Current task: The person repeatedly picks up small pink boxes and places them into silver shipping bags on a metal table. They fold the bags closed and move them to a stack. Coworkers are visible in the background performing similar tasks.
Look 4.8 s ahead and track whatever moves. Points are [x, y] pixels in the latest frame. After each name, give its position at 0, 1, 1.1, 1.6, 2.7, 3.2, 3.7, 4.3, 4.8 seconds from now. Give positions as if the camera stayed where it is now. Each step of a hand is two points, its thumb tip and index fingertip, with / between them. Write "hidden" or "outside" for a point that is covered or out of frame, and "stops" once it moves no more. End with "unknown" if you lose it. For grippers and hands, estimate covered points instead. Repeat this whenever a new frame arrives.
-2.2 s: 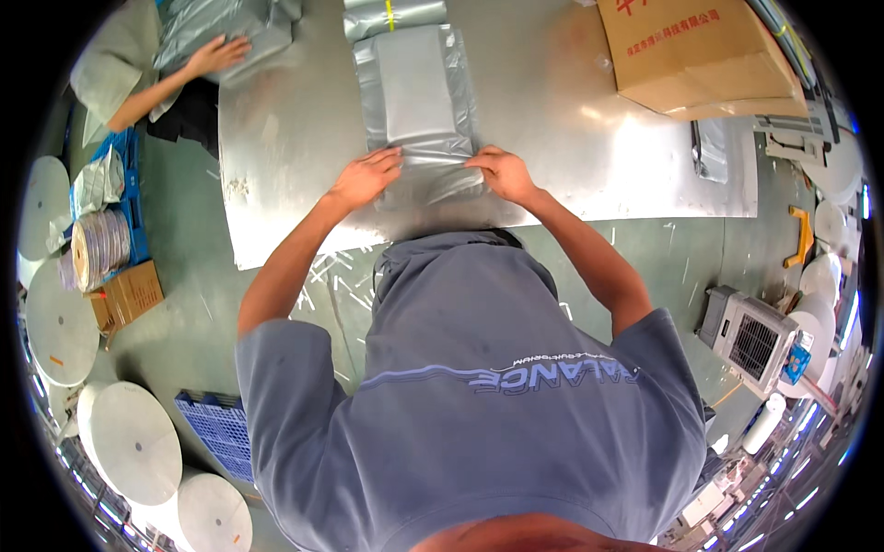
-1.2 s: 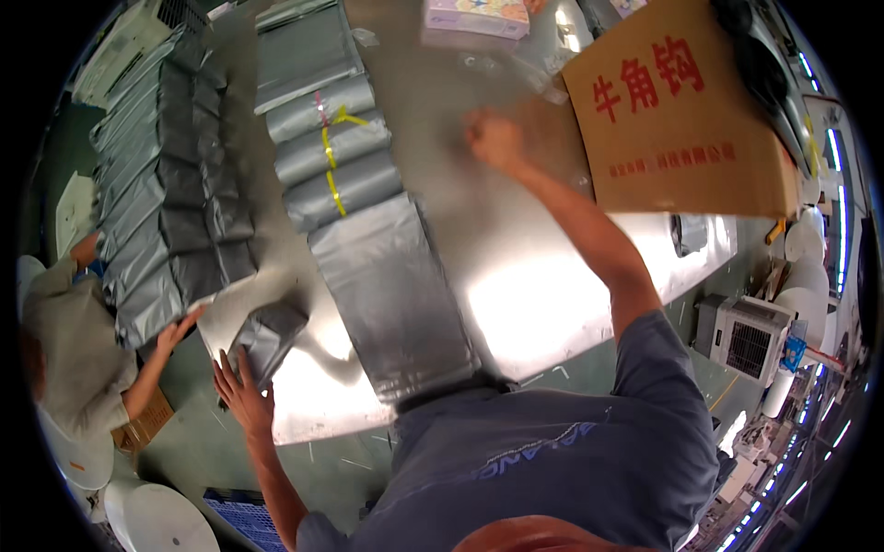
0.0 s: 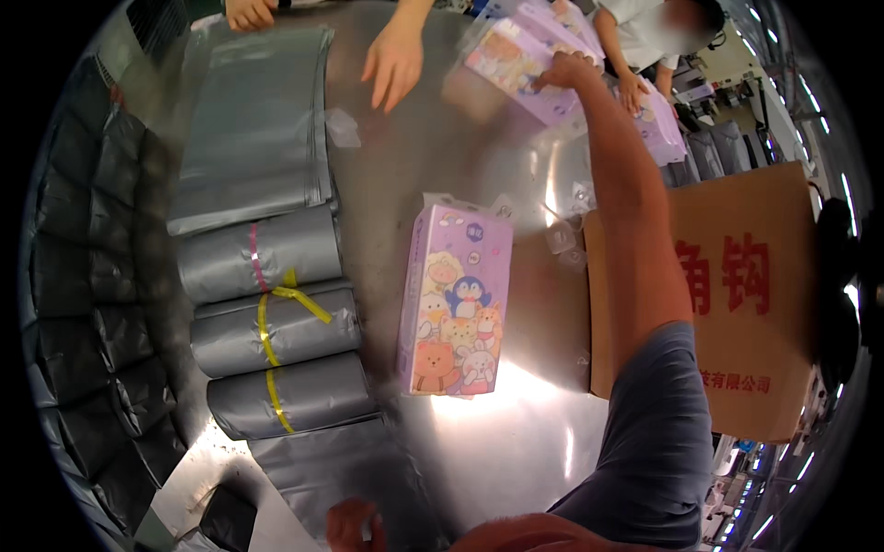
silver shipping bag: [345, 483] [345, 483] [349, 481] [341, 449] [359, 479] [349, 489] [350, 497] [357, 506] [360, 502]
pink cartoon box: [518, 62] outside outside outside [388, 548] hidden hidden hidden hidden
left hand: [373, 523]/[370, 511] outside/[411, 533] outside/[382, 542] [338, 533]/[338, 525] [350, 546]/[342, 536] outside outside outside outside
right hand: [538, 94]/[560, 57] outside/[474, 532] outside outside [423, 540]/[426, 532] [419, 541]/[414, 542] outside/[423, 549] outside [440, 548]/[410, 550]

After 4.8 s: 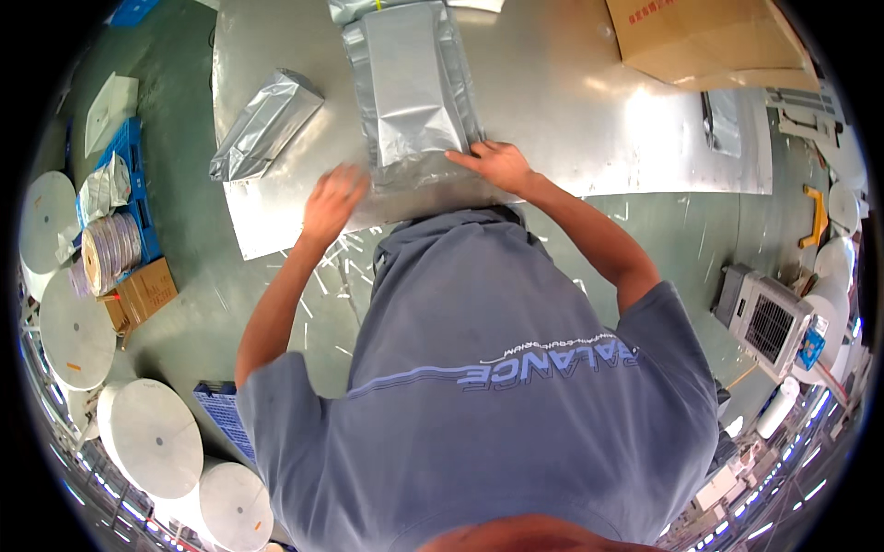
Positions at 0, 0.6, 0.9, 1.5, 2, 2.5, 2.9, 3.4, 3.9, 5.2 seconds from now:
silver shipping bag: [413, 94] [404, 84] [363, 115] [267, 127] stops
silver shipping bag: hidden hidden [408, 78] [408, 78] [408, 78] [407, 86] [407, 76] [404, 76] [422, 134] [401, 93]
pink cartoon box: [477, 4] [477, 4] [477, 4] outside [533, 98] [499, 117] [448, 174] [453, 156] hidden hidden
left hand: [349, 204]/[358, 188] [377, 127]/[375, 126] [343, 143]/[320, 123] [311, 129]/[287, 102] [513, 96]/[505, 105] [395, 140]/[395, 132] [395, 120]/[395, 114] [406, 146]/[400, 146] [400, 212]/[400, 206] [322, 273]/[324, 263]
right hand: [486, 166]/[454, 156] [450, 113]/[454, 111] [417, 145]/[410, 127] [491, 25]/outside [557, 119]/[553, 105] [535, 96]/[502, 97] [490, 152]/[468, 154] [484, 151]/[479, 140] [476, 188]/[474, 180] [482, 165]/[467, 144]

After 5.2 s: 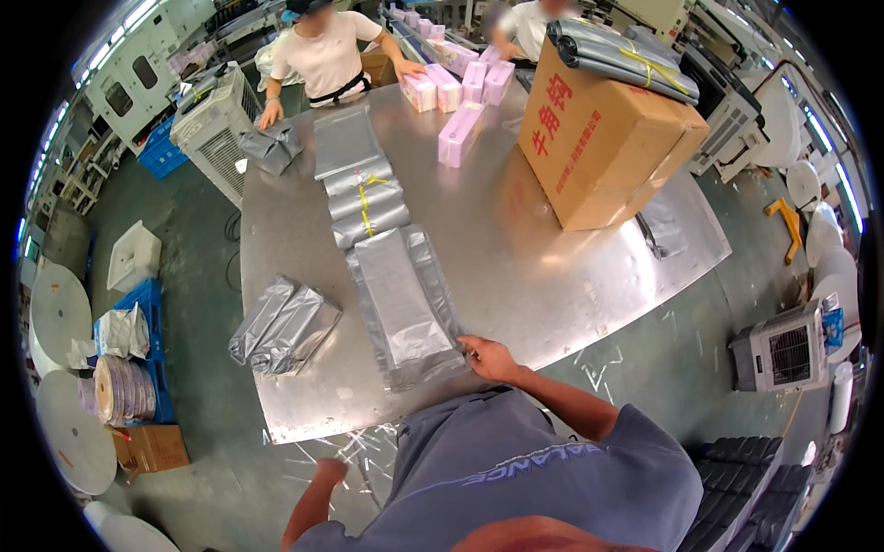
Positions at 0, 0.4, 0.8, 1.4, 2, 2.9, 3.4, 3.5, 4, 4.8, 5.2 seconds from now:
silver shipping bag: [405, 306] [408, 292] [411, 296] [334, 304] [298, 296] stops
silver shipping bag: hidden hidden hidden [410, 299] [410, 299] [410, 299] [401, 298] [403, 284] [398, 291] [422, 322] [407, 294]
pink cartoon box: [460, 134] [460, 134] [460, 134] [460, 134] [473, 152] [476, 319] [469, 322] [468, 351] [457, 364] hidden hidden
left hand: [348, 456]/[350, 448] [400, 365]/[406, 359] [382, 333]/[387, 343] [323, 365]/[307, 321] [344, 344]/[323, 320] [434, 326]/[438, 311] [399, 340]/[400, 334] [400, 335]/[402, 330] [400, 353]/[385, 348] [411, 388]/[406, 385] [439, 353]/[435, 344]
right hand: [476, 356]/[461, 341] [469, 350]/[451, 346] [448, 309]/[449, 322] [451, 257]/[439, 239] [467, 169]/[463, 147] [501, 297]/[468, 298] [491, 304]/[469, 307] [490, 324]/[471, 331] [470, 345]/[458, 349] [470, 370]/[471, 368] [461, 347]/[460, 353]

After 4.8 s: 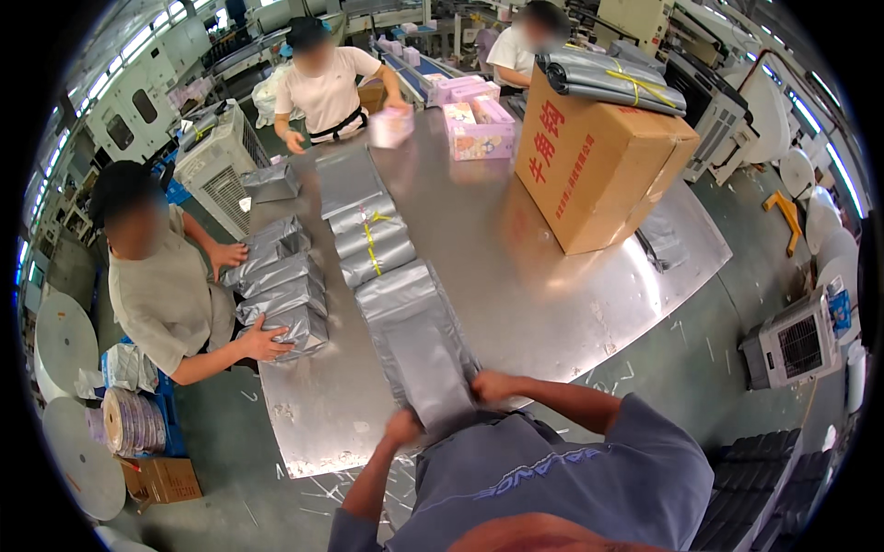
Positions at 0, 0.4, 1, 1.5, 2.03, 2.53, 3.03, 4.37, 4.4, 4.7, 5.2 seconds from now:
silver shipping bag: [425, 359] [409, 332] [408, 340] [409, 333] [407, 331] [295, 359] [290, 347] stops
silver shipping bag: hidden hidden hidden hidden hidden [412, 339] [412, 339] [408, 325] stops
pink cartoon box: [481, 141] [481, 141] [481, 141] [481, 141] [481, 141] [481, 141] [468, 152] [471, 403] [466, 405] [460, 406] [467, 379]
left hand: [420, 423]/[415, 421] [445, 388]/[441, 379] [408, 446]/[408, 445] [407, 395]/[411, 388] [391, 369]/[389, 372] [296, 395]/[272, 371] [363, 353]/[356, 347] [413, 382]/[410, 378] [413, 381]/[409, 377] [405, 379]/[404, 375] [403, 374]/[398, 374]
right hand: [477, 401]/[478, 399] [466, 379]/[466, 385] [475, 380]/[477, 382] [476, 376]/[462, 374] [441, 352]/[443, 342] [447, 269]/[441, 258] [459, 158]/[454, 136] [483, 382]/[468, 382] [478, 387]/[463, 386] [468, 387]/[452, 389] [478, 358]/[464, 368]

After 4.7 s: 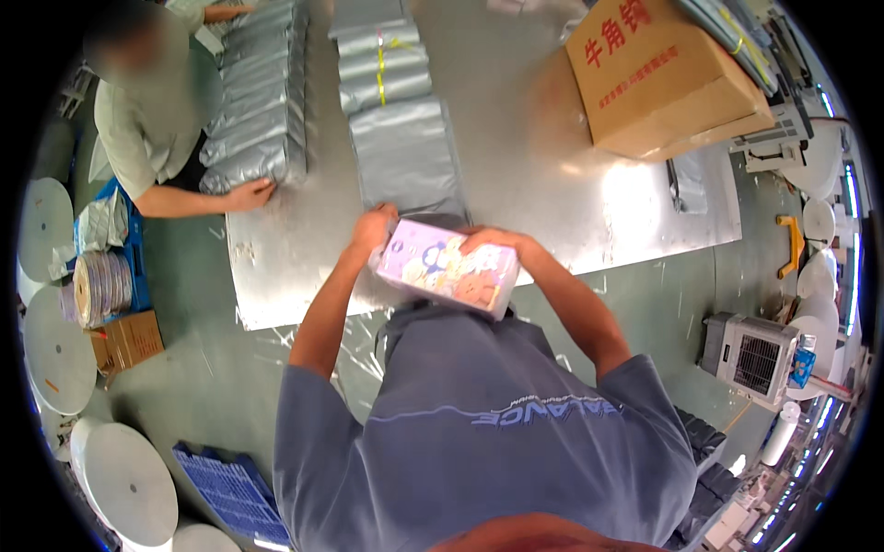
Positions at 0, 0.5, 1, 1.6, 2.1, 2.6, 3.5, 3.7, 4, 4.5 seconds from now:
silver shipping bag: [407, 163] [410, 157] [407, 171] [413, 163] [409, 184] [409, 179] [403, 166] [370, 161] [261, 193] [259, 207]
pink cartoon box: [447, 268] [464, 238] [449, 235] hidden hidden hidden hidden hidden hidden hidden
left hand: [393, 221]/[394, 216] [393, 215]/[387, 213] [408, 231]/[402, 229] [414, 239]/[405, 227] [467, 238]/[466, 232] [355, 287]/[361, 268] [373, 193]/[367, 194] [352, 190]/[326, 176] [260, 202]/[234, 195] [249, 212]/[230, 210]
right hand: [465, 250]/[444, 247] [484, 221]/[463, 226] [466, 209]/[470, 203] [469, 227]/[473, 229] [471, 235]/[462, 232] [484, 241]/[451, 231] [434, 199]/[436, 182] [421, 189]/[416, 176] [521, 32]/[525, 21] [563, 5]/outside

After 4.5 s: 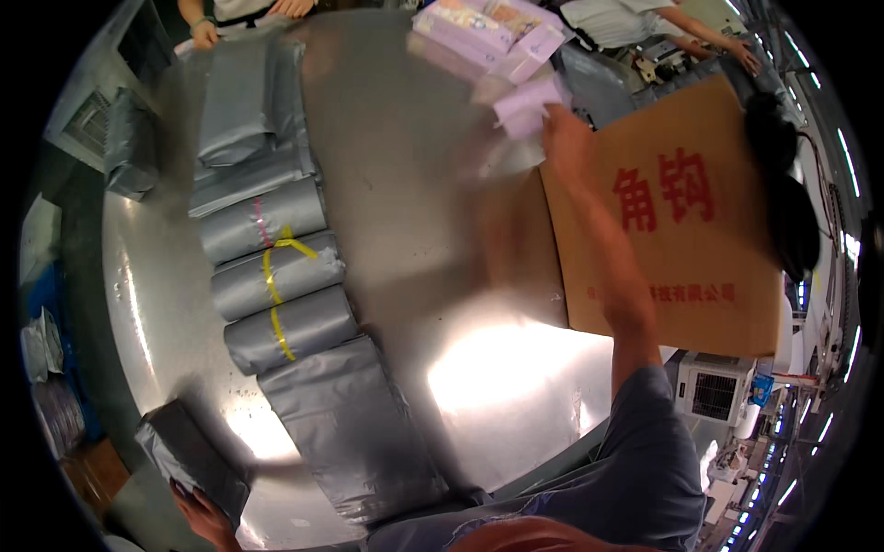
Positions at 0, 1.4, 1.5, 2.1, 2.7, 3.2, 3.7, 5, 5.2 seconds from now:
silver shipping bag: [193, 460] [199, 501] stops
silver shipping bag: [352, 431] [355, 465] [354, 482] [359, 440] [374, 477] [388, 498] [384, 498] [236, 508] [226, 504]
pink cartoon box: [532, 106] [408, 508] [420, 501] [378, 475] hidden hidden hidden hidden hidden
pink cartoon box: hidden hidden hidden hidden [538, 128] [538, 128] [538, 128] [443, 297] [428, 268]
left hand: [192, 489]/[172, 481] [349, 477]/[346, 472] [354, 492]/[354, 484] [349, 471]/[337, 463] [350, 502]/[340, 493] [408, 491]/[405, 486] [287, 519]/[285, 515] [242, 489]/[201, 478] [241, 489]/[210, 482]
right hand: [549, 117]/[547, 104] [443, 504]/[418, 489] [456, 497]/[429, 482] [406, 452]/[408, 442] [406, 463]/[405, 462] [415, 492]/[403, 490] [417, 487]/[397, 481] [395, 312]/[408, 260] [430, 286]/[450, 214]

